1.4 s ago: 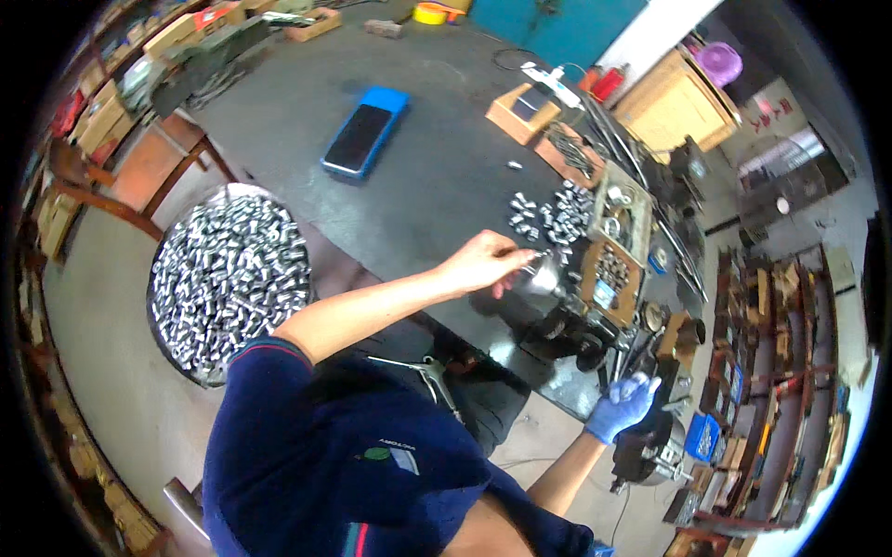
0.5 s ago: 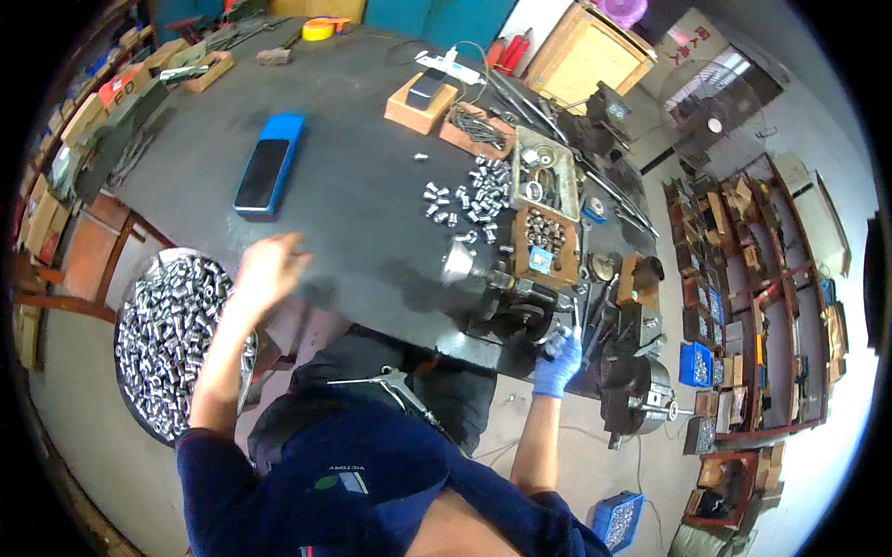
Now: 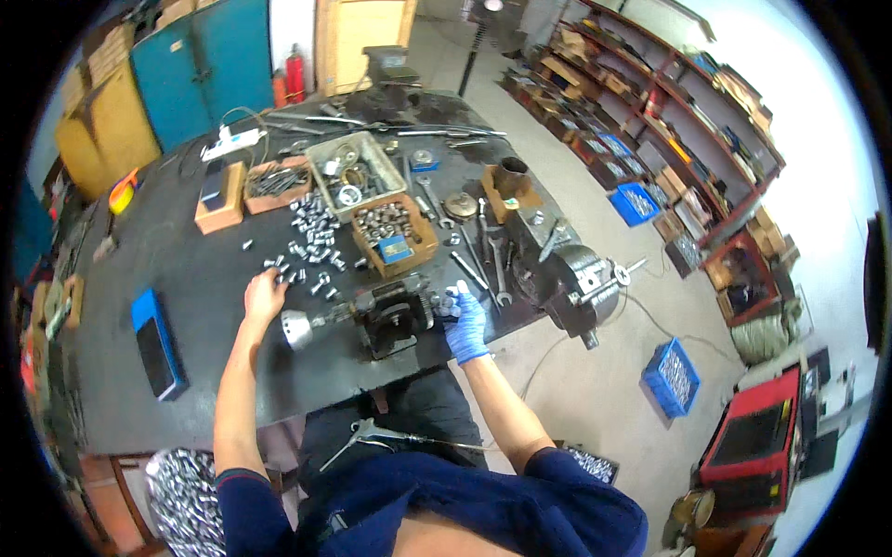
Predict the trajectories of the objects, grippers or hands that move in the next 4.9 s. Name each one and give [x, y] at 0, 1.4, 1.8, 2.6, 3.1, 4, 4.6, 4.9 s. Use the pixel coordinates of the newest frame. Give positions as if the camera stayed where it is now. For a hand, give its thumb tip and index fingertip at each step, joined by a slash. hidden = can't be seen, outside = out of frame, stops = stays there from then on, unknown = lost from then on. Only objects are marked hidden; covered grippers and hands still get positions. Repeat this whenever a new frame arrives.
hand-crank spindle with silver conical head: [297, 329] [310, 322] [337, 304] [312, 320] [301, 326] stops
small silver metal fitting: [279, 278] [296, 329] [297, 328] [293, 330] [207, 394] hidden hidden hidden
left hand: [284, 286]/[278, 277] [295, 335]/[292, 323] [296, 334]/[294, 319] [282, 319]/[295, 342] [194, 394]/[204, 402] [201, 441]/[193, 428] [304, 403]/[321, 394] [260, 405]/[261, 401]
right hand: [461, 283]/[453, 290] [487, 208]/[465, 228] [456, 247]/[447, 255] [485, 266]/[470, 280] [478, 231]/[464, 239] [547, 303]/[541, 290] [365, 432]/[341, 424] [468, 325]/[460, 327]

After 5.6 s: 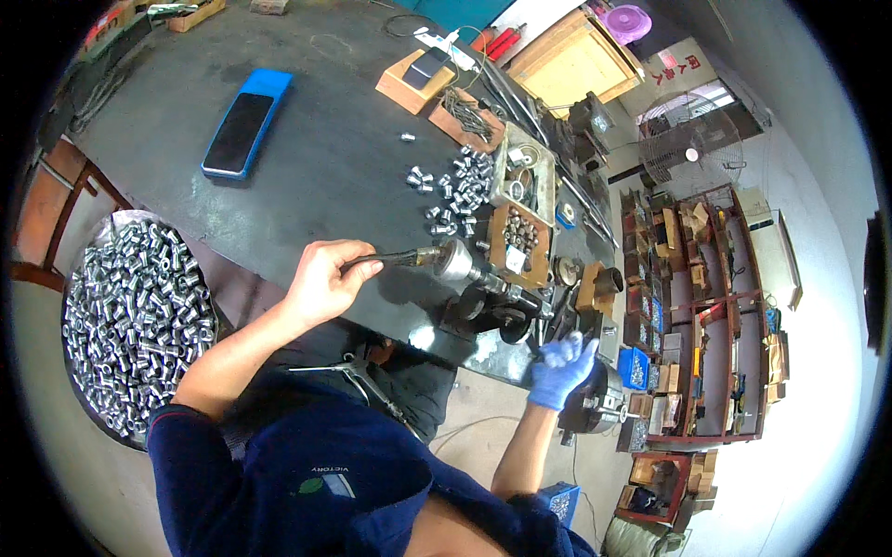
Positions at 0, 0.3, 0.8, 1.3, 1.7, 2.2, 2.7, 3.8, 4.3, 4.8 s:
brush with dark handle: [397, 258] [401, 261] [399, 261] [395, 250] [399, 245] [454, 221] [515, 363] hidden hidden hidden
left hand: [378, 266]/[372, 260] [382, 270]/[376, 264] [380, 272]/[374, 267] [373, 254]/[369, 252] [378, 247]/[374, 241] [402, 236]/[397, 232] [493, 364]/[498, 356] [387, 260]/[387, 257] [444, 251]/[447, 245] [412, 233]/[416, 227]
right hand: [598, 340]/[576, 338] [615, 312]/[594, 308] [613, 314]/[590, 313] [595, 340]/[571, 338] [564, 281]/[553, 284] [550, 374]/[540, 368] [439, 405]/[472, 366] [614, 360]/[606, 350] [543, 389]/[528, 380] [562, 323]/[548, 312]

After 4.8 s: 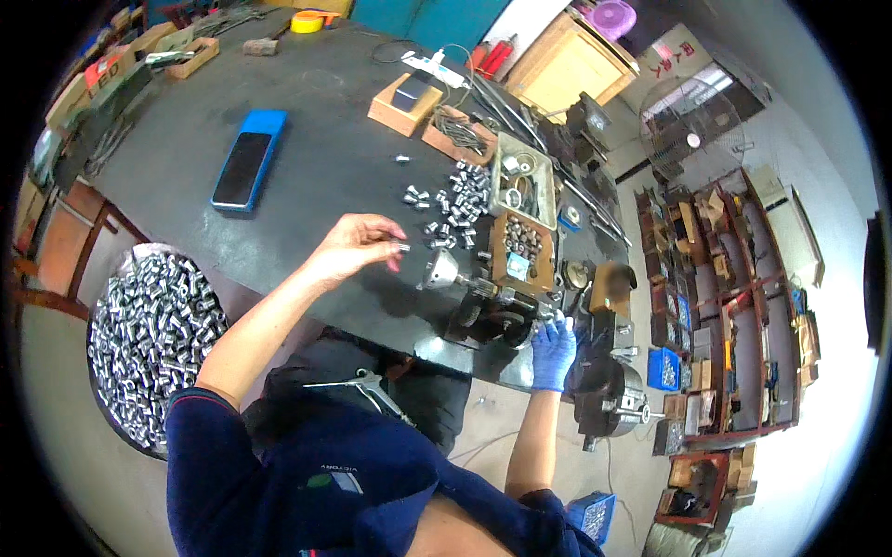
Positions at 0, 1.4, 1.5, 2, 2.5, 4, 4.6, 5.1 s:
small silver metal fitting: [401, 246] [426, 263] [426, 263] [422, 263] [359, 249] hidden hidden hidden
left hand: [399, 246]/[404, 241] [423, 270]/[429, 258] [422, 270]/[427, 259] [423, 249]/[410, 269] [354, 239]/[354, 242] [409, 262]/[414, 253] [424, 261]/[427, 258] [423, 257]/[424, 264]
right hand: [570, 323]/[556, 313] [575, 275]/[559, 280] [565, 273]/[551, 279] [604, 321]/[582, 317] [589, 280]/[573, 281] [559, 337]/[543, 334] [595, 336]/[571, 334] [588, 337]/[564, 336]

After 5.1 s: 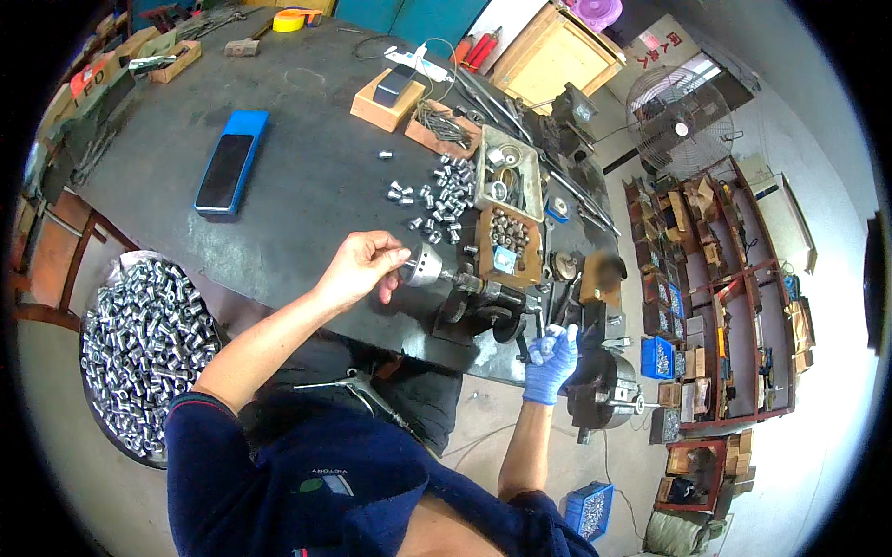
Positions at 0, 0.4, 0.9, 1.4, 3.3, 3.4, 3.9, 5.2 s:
hand-crank spindle with silver conical head: [424, 265] [422, 266] [423, 265] [424, 263] [398, 274] [392, 274] [403, 269] [424, 266]
small silver metal fitting: [470, 251] [470, 251] [470, 251] [470, 251] hidden hidden [394, 241] [405, 261]
left hand: [406, 254]/[407, 261] [403, 267]/[407, 254] [404, 267]/[409, 253] [413, 257]/[413, 255] [466, 260]/[465, 249] [464, 261]/[462, 249] [386, 245]/[387, 237] [403, 253]/[409, 255]
right hand: [578, 329]/[554, 329] [590, 275]/[573, 276] [553, 320]/[534, 322] [544, 286]/[534, 285] [545, 330]/[529, 329] [545, 329]/[529, 328] [547, 333]/[530, 331] [590, 316]/[567, 315]

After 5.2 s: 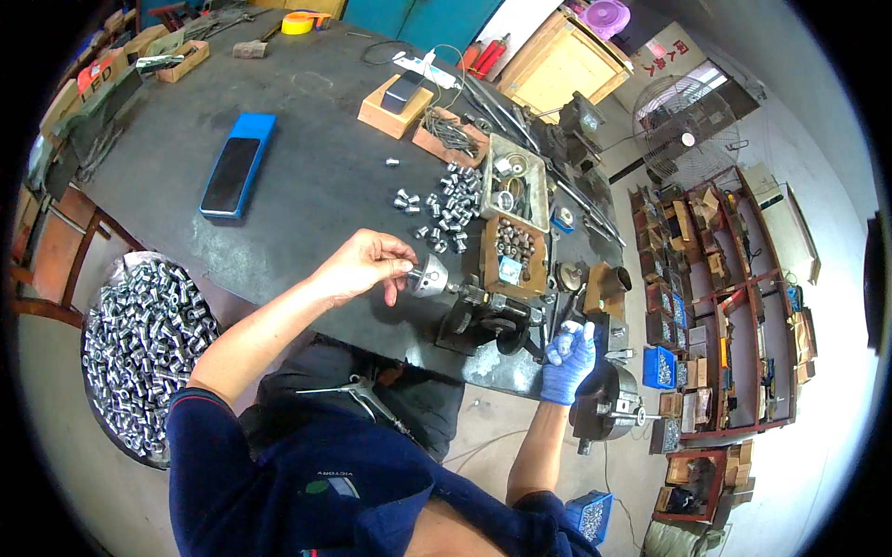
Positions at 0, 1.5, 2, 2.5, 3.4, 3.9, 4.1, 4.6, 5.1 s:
hand-crank spindle with silver conical head: [431, 276] [431, 276] [431, 276] [433, 275] [423, 274] [425, 271] [422, 272] [412, 271] [412, 273]
small silver metal fitting: [414, 273] [416, 272] [417, 269] [420, 268] [412, 272] [319, 272] hidden hidden hidden
left hand: [411, 264]/[417, 265] [415, 269]/[416, 267] [419, 265]/[417, 266] [424, 261]/[421, 261] [414, 260]/[416, 265] [317, 263]/[318, 261] [177, 297]/[177, 297] [341, 254]/[337, 237] [411, 239]/[410, 229]
right hand: [594, 330]/[572, 328] [586, 271]/[574, 276] [558, 337]/[539, 339] [606, 306]/[590, 303] [606, 321]/[587, 316] [553, 329]/[537, 333] [553, 334]/[536, 335] stops

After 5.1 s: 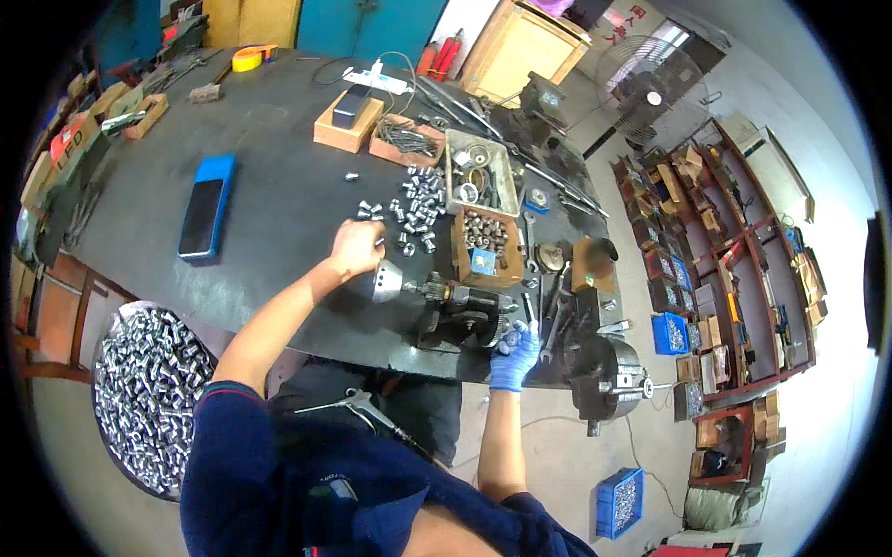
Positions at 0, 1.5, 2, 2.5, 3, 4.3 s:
hand-crank spindle with silver conical head: [387, 281] [406, 277] [401, 279] [407, 276] [394, 279] [394, 279]
small silver metal fitting: [379, 242] [375, 274] [376, 278] [378, 279] [371, 281] hidden
left hand: [380, 247]/[378, 238] [376, 279]/[381, 272] [371, 279]/[373, 273] [376, 276]/[376, 275] [365, 271]/[367, 273] [347, 228]/[348, 213]
right hand: [539, 323]/[521, 327] [550, 325]/[531, 332] [549, 253]/[539, 260] [529, 270]/[517, 277] [564, 327]/[541, 333] [529, 309]/[519, 314]

